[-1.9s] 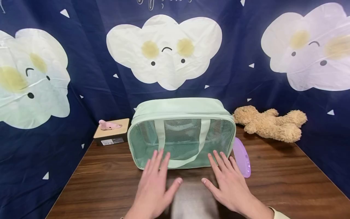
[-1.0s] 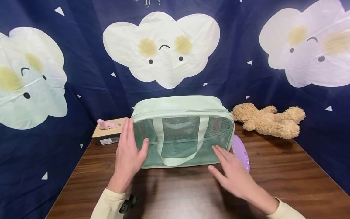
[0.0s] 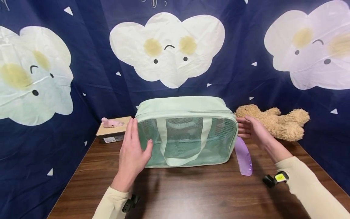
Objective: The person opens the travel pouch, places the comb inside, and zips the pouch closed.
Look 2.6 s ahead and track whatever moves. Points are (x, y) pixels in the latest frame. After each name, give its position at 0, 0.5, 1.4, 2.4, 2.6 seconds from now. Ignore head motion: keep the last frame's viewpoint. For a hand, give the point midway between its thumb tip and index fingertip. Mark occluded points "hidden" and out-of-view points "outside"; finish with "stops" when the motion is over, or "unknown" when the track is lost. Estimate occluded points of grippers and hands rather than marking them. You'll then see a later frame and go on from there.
right hand: (236, 117) (229, 130) (235, 126) (230, 105) (224, 103)

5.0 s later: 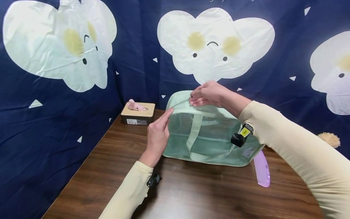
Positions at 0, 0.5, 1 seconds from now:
right hand: (186, 96) (175, 96) (168, 101)

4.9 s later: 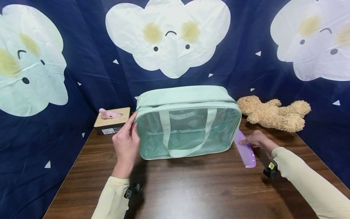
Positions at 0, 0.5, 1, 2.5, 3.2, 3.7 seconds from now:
purple plastic comb: (245, 148) (250, 149) (253, 137) hidden hidden (230, 66)
right hand: (240, 144) (243, 143) (250, 131) unknown

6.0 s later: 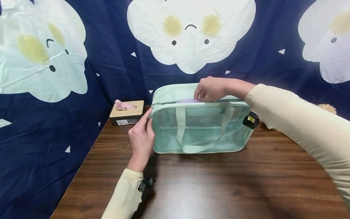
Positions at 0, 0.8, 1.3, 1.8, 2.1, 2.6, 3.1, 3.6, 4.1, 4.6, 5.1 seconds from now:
purple plastic comb: (191, 101) (189, 142) stops
right hand: (195, 101) (177, 99) (152, 103) (150, 104) (150, 104) (149, 104) (149, 102) (147, 105) (151, 102) (153, 99) (165, 94)

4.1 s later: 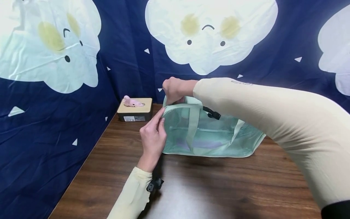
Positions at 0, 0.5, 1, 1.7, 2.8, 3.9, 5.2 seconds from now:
mint green mesh travel pouch: (212, 124) (214, 124) (218, 123) (220, 121) (222, 122) (227, 122) (227, 123)
left hand: (159, 113) (159, 113) (161, 114) (162, 113) (165, 112) (175, 104) (178, 109)
right hand: (165, 101) (168, 98) (180, 93) (189, 96) (191, 98) (201, 100) (204, 105)

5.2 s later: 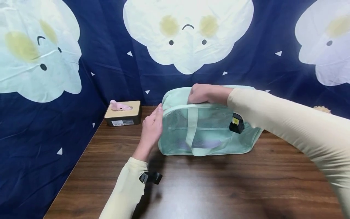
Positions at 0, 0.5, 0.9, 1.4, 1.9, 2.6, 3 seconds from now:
left hand: (161, 111) (171, 119) (166, 115) (163, 111) (164, 111) (172, 115) (171, 117)
right hand: (187, 105) (194, 104) (189, 106) (189, 105) (190, 105) (187, 92) (194, 92)

